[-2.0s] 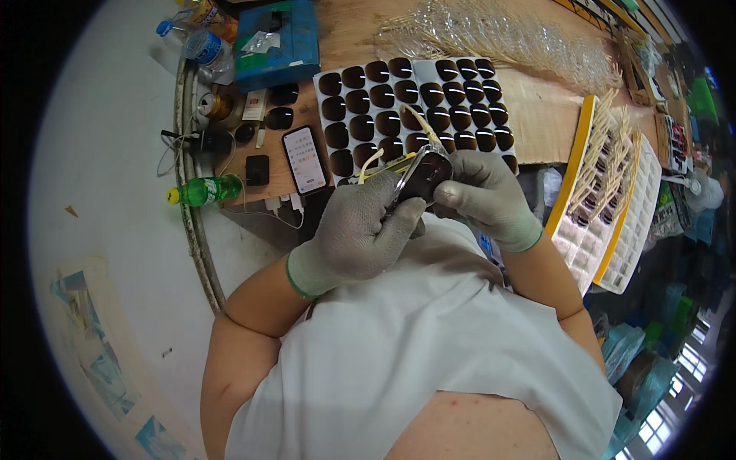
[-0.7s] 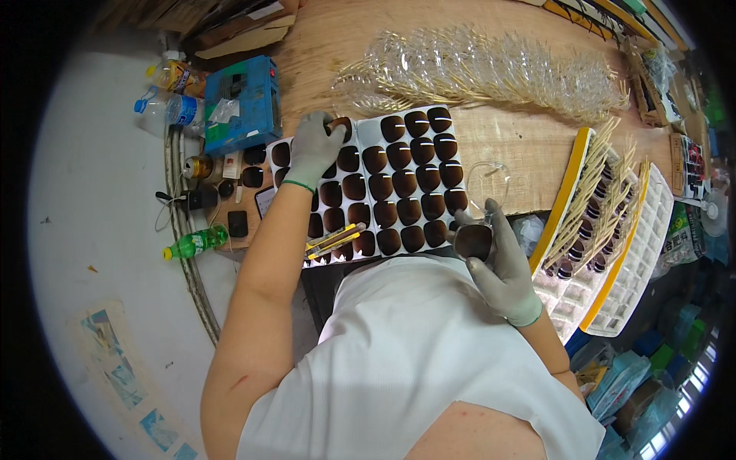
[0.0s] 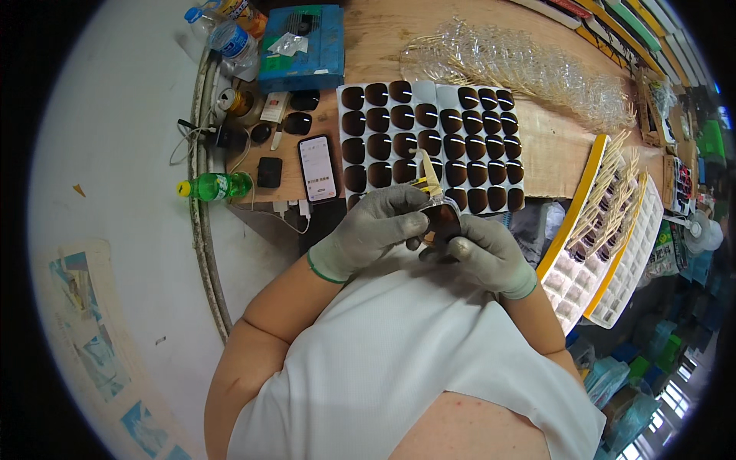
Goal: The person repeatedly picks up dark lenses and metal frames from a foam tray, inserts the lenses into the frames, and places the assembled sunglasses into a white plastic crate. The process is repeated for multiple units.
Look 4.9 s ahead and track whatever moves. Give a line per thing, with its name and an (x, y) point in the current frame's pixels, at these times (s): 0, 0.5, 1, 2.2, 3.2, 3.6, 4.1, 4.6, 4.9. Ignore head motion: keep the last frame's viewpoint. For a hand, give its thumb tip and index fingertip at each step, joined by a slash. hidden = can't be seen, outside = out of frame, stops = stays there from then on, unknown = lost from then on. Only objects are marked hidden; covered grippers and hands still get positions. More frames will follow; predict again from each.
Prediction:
clear glasses frame with cream temples: (438, 216) (435, 229) (454, 230) (542, 167) stops
clear glasses frame with cream temples: hidden hidden hidden (372, 27) (428, 194) (438, 237) (436, 253) (437, 246) (449, 235)
dark brown lens: (439, 224) (422, 238) (444, 233) hidden hidden hidden hidden hidden hidden
dark brown lens: (451, 121) (451, 121) (451, 121) (453, 117) (439, 207) (445, 244) (442, 261) (443, 253) (454, 238)
left hand: (424, 218)/(435, 210) (412, 236)/(417, 232) (437, 252)/(444, 229) (388, 42)/(358, 31) (421, 223)/(440, 207) (428, 260)/(433, 254) (422, 271)/(423, 273) (424, 264)/(432, 257) (439, 259)/(445, 229)
right hand: (456, 240)/(435, 236) (437, 251)/(423, 240) (452, 253)/(445, 244) (465, 137)/(468, 128) (454, 218)/(456, 189) (464, 242)/(450, 238) (459, 262)/(445, 262) (451, 264)/(447, 254) (455, 251)/(449, 244)

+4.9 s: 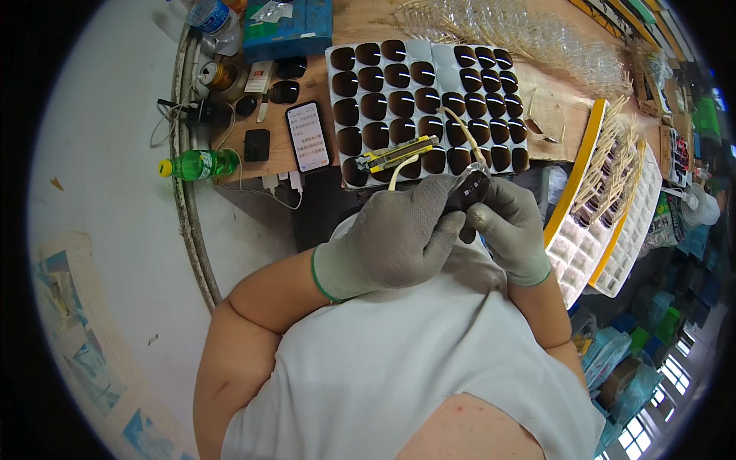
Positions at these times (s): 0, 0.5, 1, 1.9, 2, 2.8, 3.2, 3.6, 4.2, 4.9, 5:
clear glasses frame with cream temples: (460, 190) (490, 180) (537, 145) (513, 169) (517, 163) (462, 161) (440, 179) (431, 175) (461, 168) (554, 149) (544, 147)
dark brown lens: (468, 192) (518, 183) (549, 168) (516, 179) (521, 176) hidden hidden hidden hidden hidden hidden
dark brown lens: (422, 72) (422, 72) (447, 94) hidden hidden (467, 163) (443, 184) (434, 181) (464, 172) hidden hidden
left hand: (452, 217)/(455, 183) (473, 109)/(461, 102) (465, 106)/(450, 96) (390, 40)/(376, 32) (388, 40)/(377, 27) (454, 168)/(463, 166) (421, 184)/(426, 192) (412, 187)/(414, 189) (452, 186)/(451, 173) (456, 127)/(455, 109) (433, 82)/(428, 69)
right hand: (468, 207)/(460, 202) (521, 193)/(526, 171) (534, 174)/(529, 134) (507, 192)/(505, 176) (512, 187)/(510, 172) (494, 174)/(462, 176) (459, 196)/(439, 190) (444, 205)/(426, 192) (455, 195)/(452, 178) (548, 160)/(547, 142) (542, 152)/(543, 138)

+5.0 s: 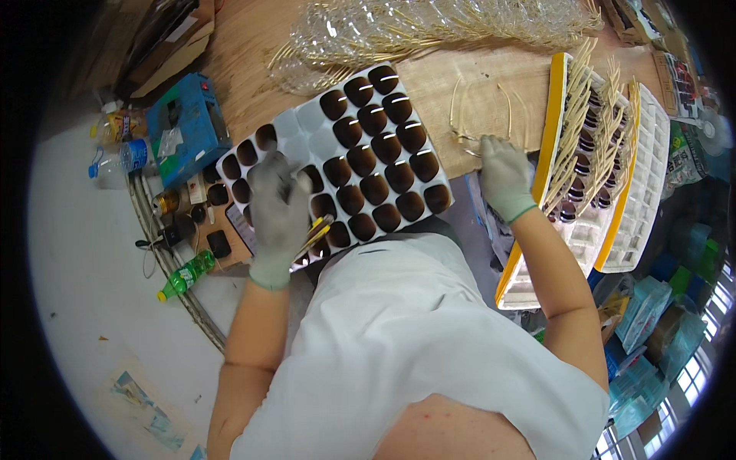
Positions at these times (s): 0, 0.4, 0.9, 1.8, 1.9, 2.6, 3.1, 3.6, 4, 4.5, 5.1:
clear glasses frame with cream temples: (488, 149) (473, 131) stops
clear glasses frame with cream temples: hidden (277, 87) (247, 139) (277, 275) (289, 276) (315, 280) (296, 315) (288, 322) (285, 314) (299, 302) (344, 231)
dark brown lens: (337, 171) (337, 171) (335, 172) (294, 281) (307, 283) (334, 278) (309, 313) (302, 320) (297, 311) (311, 296) (375, 244)
left hand: (295, 174)/(288, 158) (278, 77)/(277, 81) (254, 162)/(256, 150) (283, 296)/(300, 277) (290, 304)/(309, 285) (312, 305)/(327, 293) (297, 332)/(310, 319) (283, 335)/(301, 326) (284, 331)/(299, 326) (305, 318)/(295, 287) (326, 178)/(300, 172)
right hand: (486, 158)/(483, 139) (479, 142)/(478, 117) (351, 182)/(352, 174) (303, 288)/(297, 263) (314, 289)/(310, 267) (347, 284)/(350, 276) (309, 320)/(310, 306) (305, 332)/(310, 320) (302, 316)/(309, 317) (316, 321)/(313, 301) (399, 250)/(390, 243)

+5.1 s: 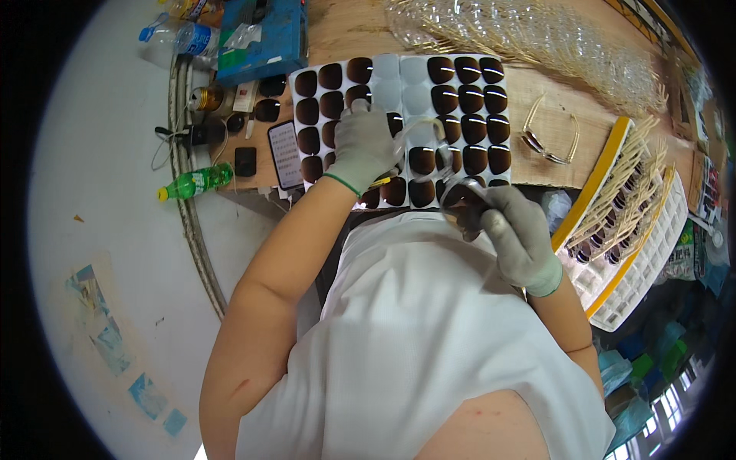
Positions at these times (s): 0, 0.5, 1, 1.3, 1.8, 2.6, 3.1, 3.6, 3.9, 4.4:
clear glasses frame with cream temples: (546, 146) (546, 146) (546, 146) (546, 146) (546, 146) (535, 141) (591, 280) (597, 263) (605, 267) hidden
clear glasses frame with cream temples: (544, 152) (544, 152) (544, 152) (544, 152) (544, 152) (531, 146) (588, 282) (594, 265) (603, 269) hidden
clear glasses frame with cream temples: (443, 178) (423, 203) (365, 250) (366, 263) (388, 303) (529, 152) (585, 285) (592, 267) (601, 272) hidden
dark brown lens: (462, 204) (433, 239) hidden hidden hidden hidden hidden hidden hidden hidden
dark brown lens: (391, 124) (401, 206) (357, 260) (362, 272) (388, 310) hidden hidden hidden hidden hidden
left hand: (399, 132)/(375, 116) (392, 196)/(388, 179) (344, 257)/(360, 252) (348, 275)/(361, 266) (371, 316)/(372, 286) (445, 270)/(444, 241) (497, 264)/(502, 244) (514, 277)/(518, 259) (501, 278)/(506, 256) (403, 263)/(405, 255)
right hand: (488, 216)/(476, 208) (427, 236)/(428, 188) (385, 267)/(373, 246) (381, 283)/(373, 264) (380, 318)/(393, 307) (533, 152)/(533, 147) (585, 278)/(590, 274) (602, 267)/(601, 262) (591, 281)/(595, 277) (457, 231)/(458, 223)

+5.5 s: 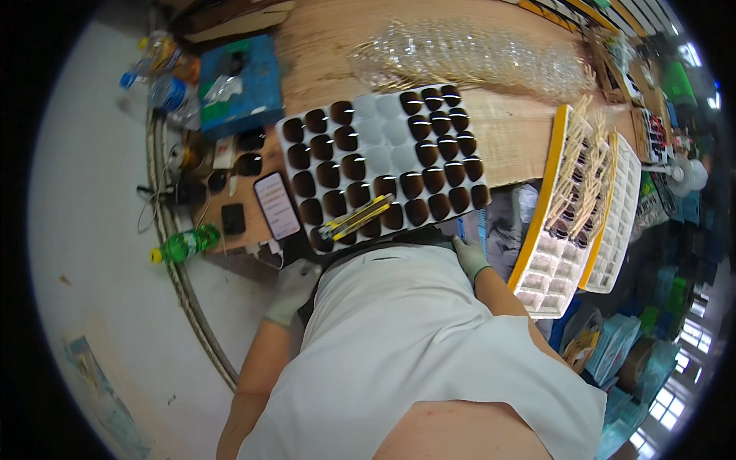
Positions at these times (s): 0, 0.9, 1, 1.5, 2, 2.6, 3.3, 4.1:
clear glasses frame with cream temples: hidden hidden hidden hidden hidden (313, 77) (271, 81) (378, 246)
pile of clear glasses frames: (474, 58) (505, 64) (502, 63) (483, 63) (443, 67) stops
dark brown lens: (411, 102) (411, 102) (411, 102) (411, 102) (411, 102) (411, 102) (410, 104) (296, 456)
left hand: (319, 269)/(313, 270) (400, 47)/(369, 50) (402, 48)/(374, 51) (379, 48)/(356, 45) (310, 84)/(290, 65) (316, 80)/(312, 76) (295, 99)/(286, 94) (375, 271)/(386, 252)
right hand: (454, 238)/(459, 242) (559, 67)/(577, 64) (556, 68)/(574, 65) (535, 61)/(555, 58) (507, 64)/(528, 56) (532, 139)/(537, 133) (410, 114)/(419, 99) outside

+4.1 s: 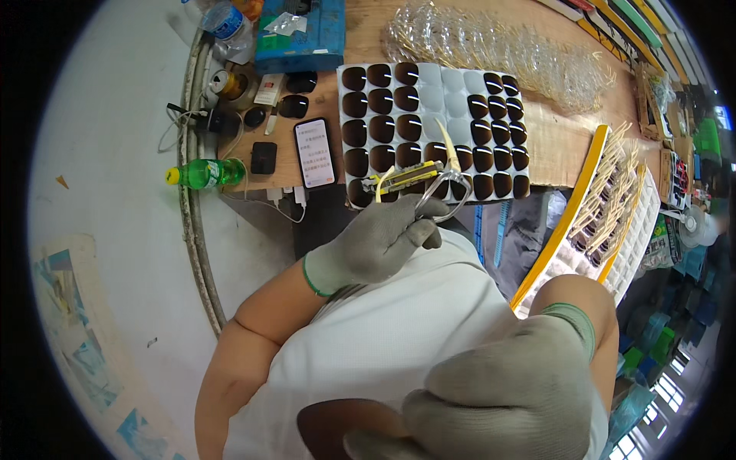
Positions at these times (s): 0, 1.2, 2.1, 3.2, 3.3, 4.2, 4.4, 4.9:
clear glasses frame with cream temples: (435, 201) (496, 192) (438, 210) (532, 182) (533, 175) (494, 211) (467, 197) (434, 198)
dark brown lens: (348, 429) (509, 200) (446, 218) (542, 187) (544, 178) (502, 214) (476, 199) (440, 200)
left hand: (429, 225)/(440, 210) (505, 221)/(507, 219) (430, 231)/(430, 233) (524, 204)/(517, 206) (535, 193)/(530, 193) (483, 229)/(484, 240) (461, 214)/(462, 230) (422, 215)/(429, 221)
right hand: (352, 439)/(402, 437) (523, 190)/(506, 203) (462, 220)/(446, 221) (549, 206)/(535, 196) (552, 197)/(539, 190) (524, 216)/(508, 222) (498, 205)/(482, 208) (457, 205)/(440, 207)

